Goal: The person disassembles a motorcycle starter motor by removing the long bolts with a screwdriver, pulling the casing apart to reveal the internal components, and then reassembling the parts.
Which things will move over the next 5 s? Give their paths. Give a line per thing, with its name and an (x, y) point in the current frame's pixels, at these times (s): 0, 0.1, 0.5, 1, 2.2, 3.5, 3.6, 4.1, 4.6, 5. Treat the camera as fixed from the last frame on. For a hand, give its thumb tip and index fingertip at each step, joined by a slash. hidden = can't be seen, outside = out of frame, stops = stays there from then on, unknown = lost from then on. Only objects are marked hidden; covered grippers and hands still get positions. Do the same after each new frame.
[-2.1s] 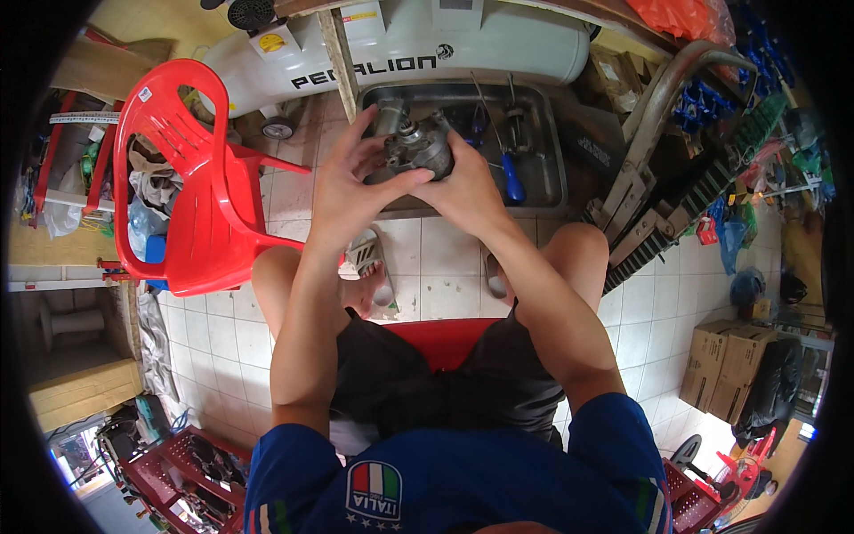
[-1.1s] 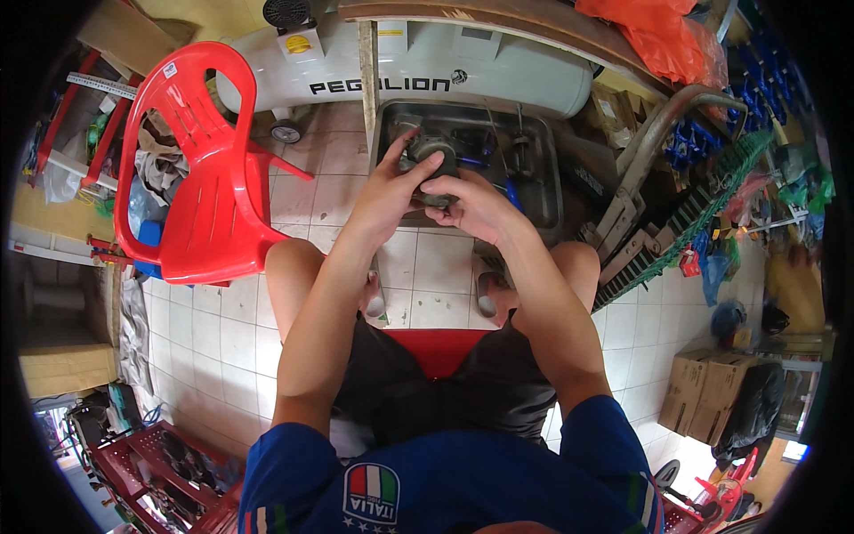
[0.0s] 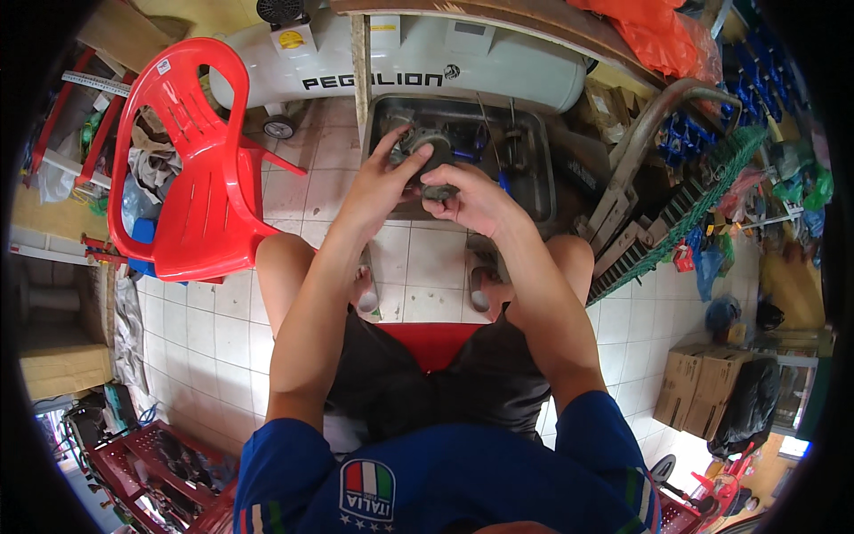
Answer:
grey metal starter motor: (427, 158) (427, 157) (417, 151) (357, 129) (387, 142) (393, 142) (393, 141) (397, 142) (406, 147) (415, 159)
small metal bolt: hidden hidden hidden (428, 175) hidden hidden hidden hidden hidden (419, 146)
left hand: (428, 149)/(407, 132) (435, 148)/(409, 132) (414, 141)/(414, 134) (337, 117)/(358, 116) (344, 125)/(376, 130) (355, 120)/(372, 131) (355, 119)/(371, 132) (361, 123)/(381, 134) (374, 127)/(400, 140) (390, 136)/(411, 145)
right hand: (427, 174)/(424, 175) (425, 175)/(420, 174) (423, 150)/(417, 157) (438, 176)/(439, 168) (393, 181)/(415, 142) (397, 175)/(417, 137) (398, 175)/(418, 138) (399, 172)/(421, 139) (434, 138)/(432, 122) (424, 153)/(424, 140)

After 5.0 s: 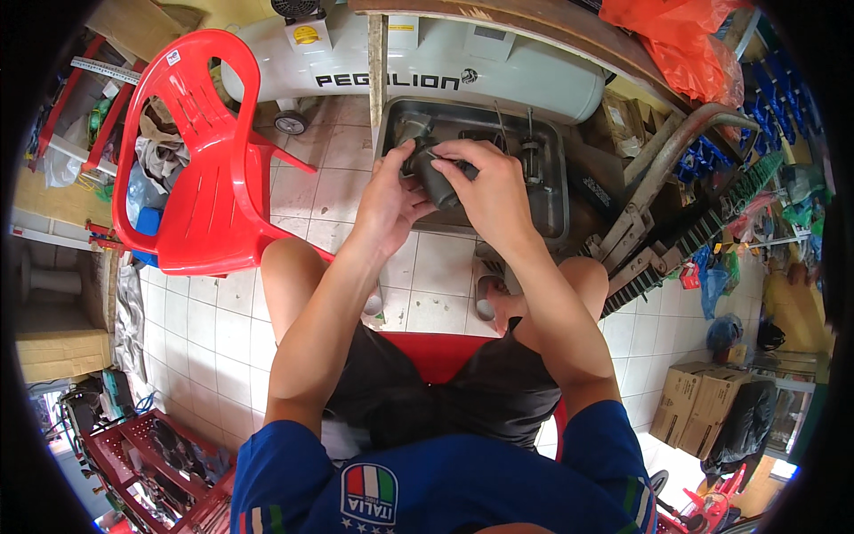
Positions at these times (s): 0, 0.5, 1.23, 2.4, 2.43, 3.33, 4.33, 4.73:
left hand: (406, 143)/(426, 153) (419, 145)/(415, 154) (422, 143)/(416, 152) (411, 137)/(413, 138) (410, 137)/(413, 138) (405, 122)/(408, 126) (430, 133)/(431, 135) (425, 134)/(434, 138)
right hand: (440, 164)/(441, 150) (444, 162)/(448, 155) (437, 163)/(445, 153) (435, 160)/(435, 147) (434, 160)/(434, 147) (430, 145)/(427, 134) (446, 146)/(452, 142) (443, 150)/(448, 146)

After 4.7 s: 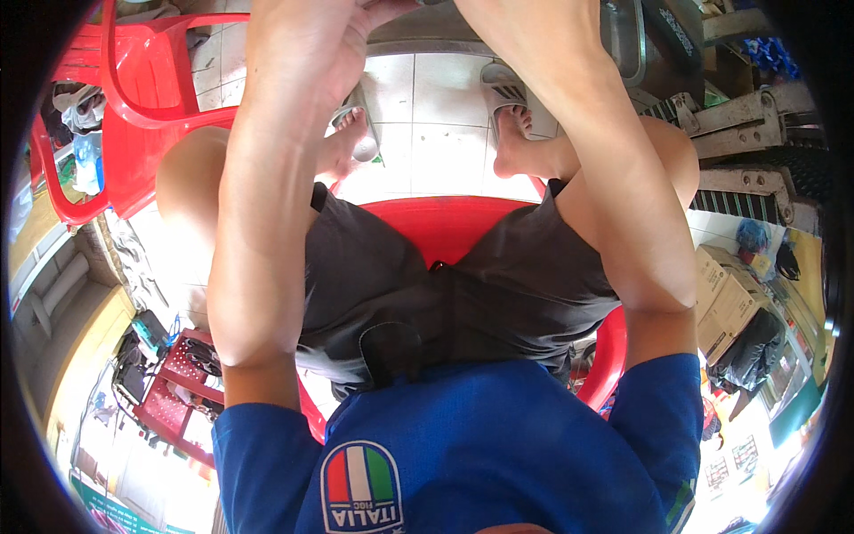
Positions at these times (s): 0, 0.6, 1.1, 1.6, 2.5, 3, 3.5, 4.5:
left hand: outside outside outside outside outside outside (162, 13)/outside (133, 28)/outside

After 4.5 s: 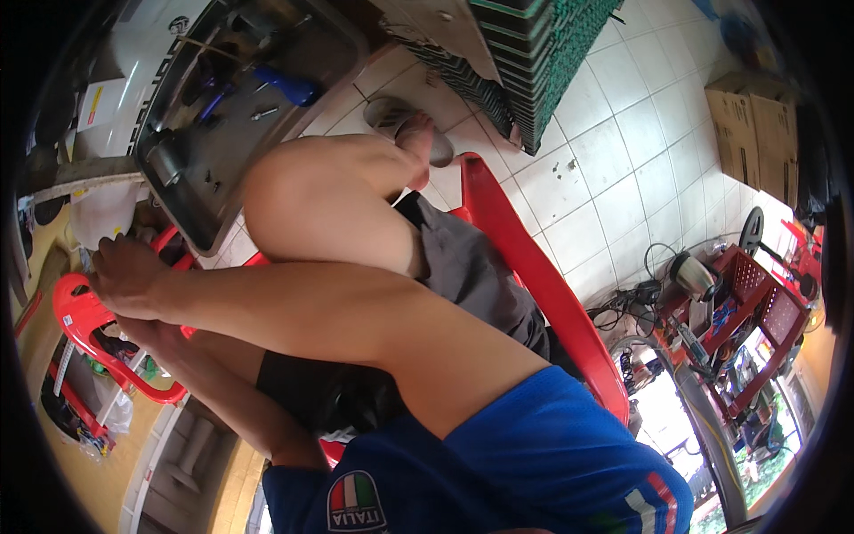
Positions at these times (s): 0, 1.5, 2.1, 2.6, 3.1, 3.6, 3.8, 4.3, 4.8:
grey metal starter motor: hidden (162, 215) (146, 226) (142, 239) (124, 263) (126, 255) (120, 257) (122, 255) (116, 235)
long blue-handled screwdriver: (254, 71) (254, 71) (263, 48) (216, 39) (180, 213) (190, 197) (187, 186) (183, 192) (202, 147)
left hand: (121, 296)/(120, 272) (131, 226)/(146, 208) (110, 258)/(133, 209) (120, 268)/(128, 226) (104, 275)/(111, 254) (113, 259)/(117, 249) (107, 262)/(114, 250) (107, 257)/(112, 250) (106, 218)/(107, 239)
right hand: (113, 291)/(114, 277) (141, 220)/(146, 196) (298, 72)/(315, 35) (256, 52)/(282, 36) (240, 202)/(241, 176) (254, 189)/(246, 165) (255, 183)/(245, 156) (251, 185)/(238, 159) (261, 144)/(264, 117)

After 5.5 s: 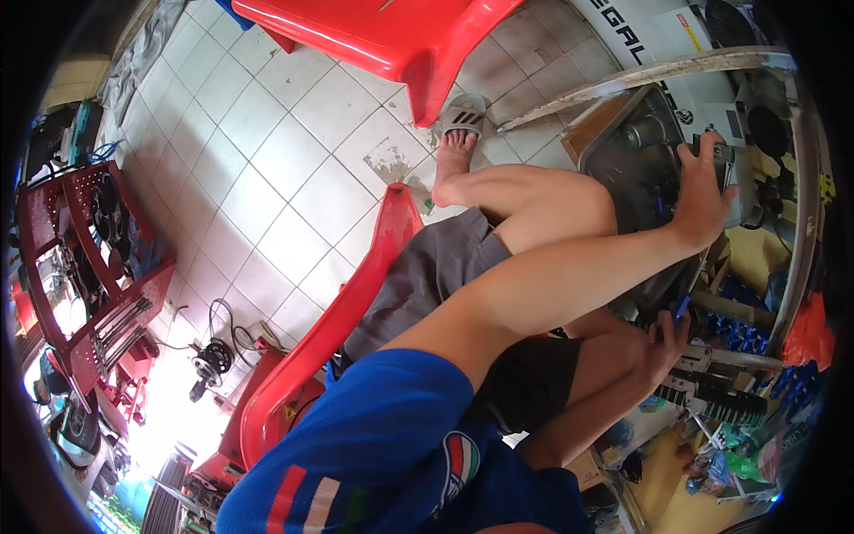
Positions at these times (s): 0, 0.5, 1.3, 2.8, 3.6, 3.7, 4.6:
grey metal starter motor: (721, 171) (715, 155) (654, 97) (634, 79) (644, 86) (642, 87) (655, 99)
long blue-handled screwdriver: (691, 287) (700, 288) (667, 219) (664, 207) (669, 217) (674, 218) (676, 221)
left hand: (725, 193)/(714, 140) (725, 174)/(706, 124) (691, 126)/(645, 70) (675, 101)/(625, 52) (685, 113)/(637, 63) (683, 112)/(635, 62) (693, 128)/(649, 76)
right hand: (676, 313)/(679, 303) (703, 323)/(699, 302) (682, 292)/(666, 270) (668, 281)/(675, 263) (667, 281)/(674, 265) (674, 286)/(684, 271) (686, 295)/(684, 273)

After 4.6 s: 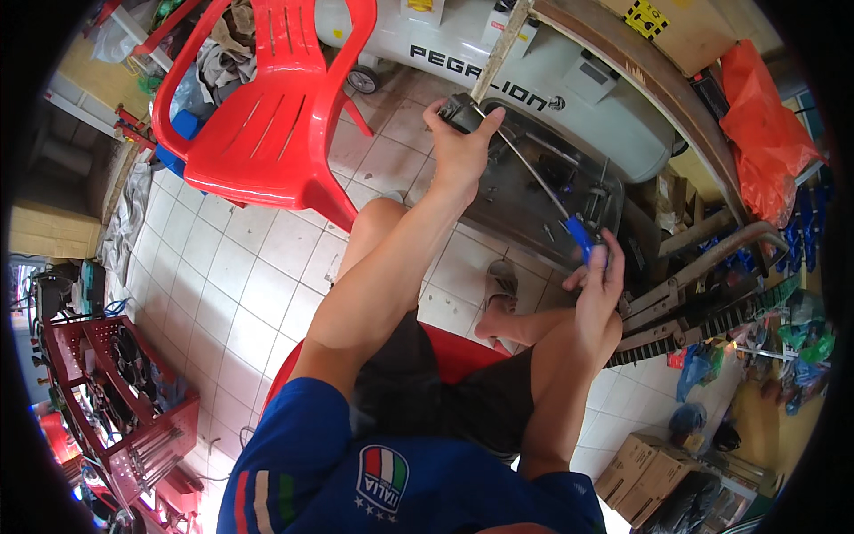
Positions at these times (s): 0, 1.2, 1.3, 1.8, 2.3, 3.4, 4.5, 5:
grey metal starter motor: (463, 116) (448, 119) (446, 121) (449, 124) (450, 111) (440, 114) (453, 118) (485, 136)
long blue-handled screwdriver: (548, 194) (532, 202) (545, 202) (554, 209) (544, 211) (584, 178) (593, 162) (593, 162)
small metal bolt: (490, 194) (490, 194) (490, 194) (490, 194) (490, 194) (490, 194) (492, 195) (551, 153)
left hand: (500, 111)/(455, 101) (477, 107)/(436, 98) (474, 105)/(432, 98) (462, 95)/(432, 96) (434, 76)/(435, 84) (418, 86)/(436, 90) (418, 95)/(466, 99) (462, 94)/(493, 116)
right hand: (604, 247)/(599, 231) (572, 246)/(565, 238) (563, 246)/(580, 227) (550, 250)/(568, 230) (538, 253)/(552, 236) (561, 203)/(565, 215) (490, 202)/(489, 200) (538, 161)/(541, 152)

